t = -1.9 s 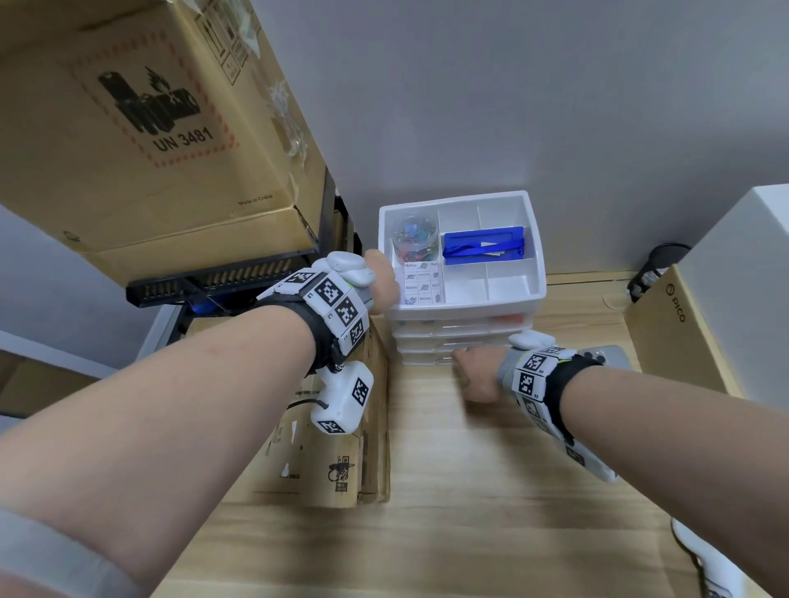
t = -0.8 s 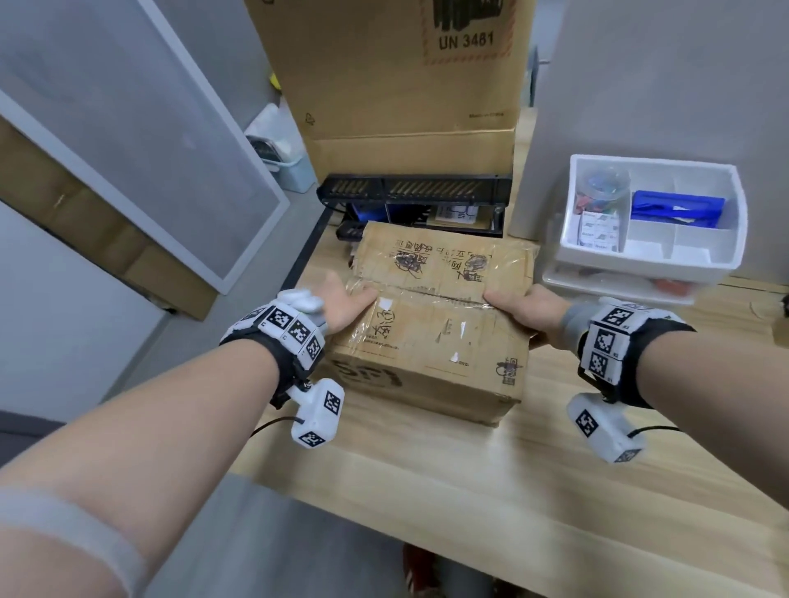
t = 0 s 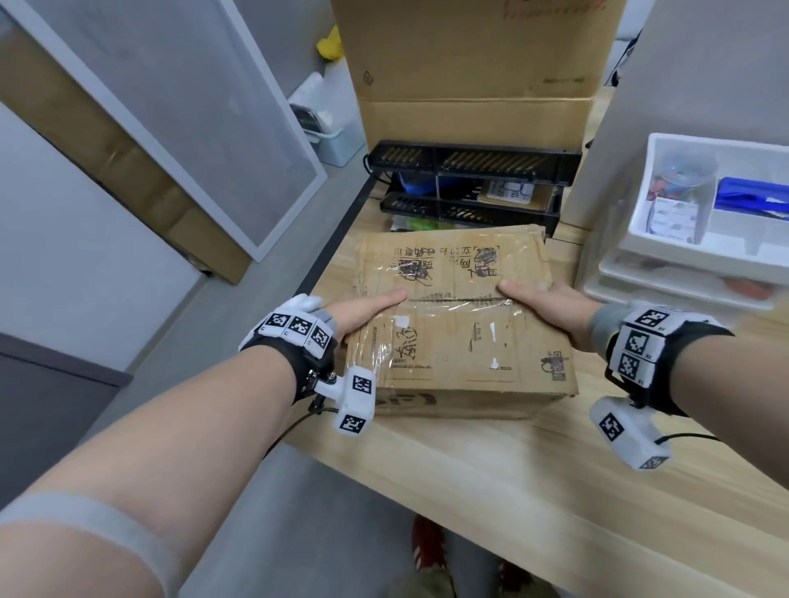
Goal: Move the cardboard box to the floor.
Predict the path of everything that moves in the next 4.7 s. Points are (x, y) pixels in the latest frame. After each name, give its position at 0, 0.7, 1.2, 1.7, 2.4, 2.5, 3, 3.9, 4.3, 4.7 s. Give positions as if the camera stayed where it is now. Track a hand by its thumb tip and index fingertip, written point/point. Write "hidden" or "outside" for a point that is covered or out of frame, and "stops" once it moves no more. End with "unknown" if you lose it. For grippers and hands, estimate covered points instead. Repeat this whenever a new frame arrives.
taped brown cardboard box: (456, 318) (253, 401) outside outside outside outside outside outside outside outside
left hand: (416, 298)/(397, 324) (189, 399)/(192, 420) outside outside outside outside outside outside outside outside
right hand: (497, 288)/(510, 295) (287, 357)/(301, 350) outside outside outside outside outside outside outside outside

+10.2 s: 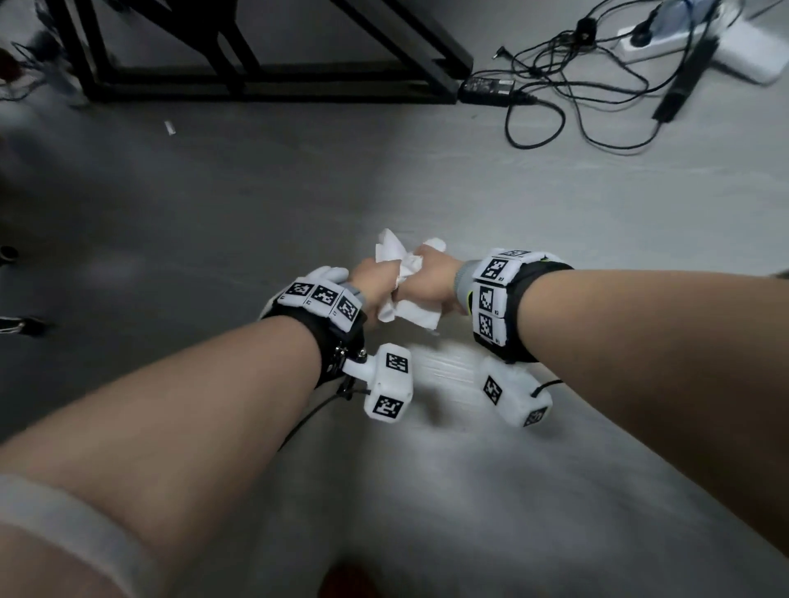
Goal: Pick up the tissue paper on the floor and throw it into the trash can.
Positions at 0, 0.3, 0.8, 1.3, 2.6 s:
crumpled white tissue paper: (406, 276) (473, 310) hidden hidden hidden
left hand: (397, 268)/(403, 281) (461, 299)/(450, 308) unknown
right hand: (386, 299)/(404, 271) (481, 351)/(449, 325) unknown

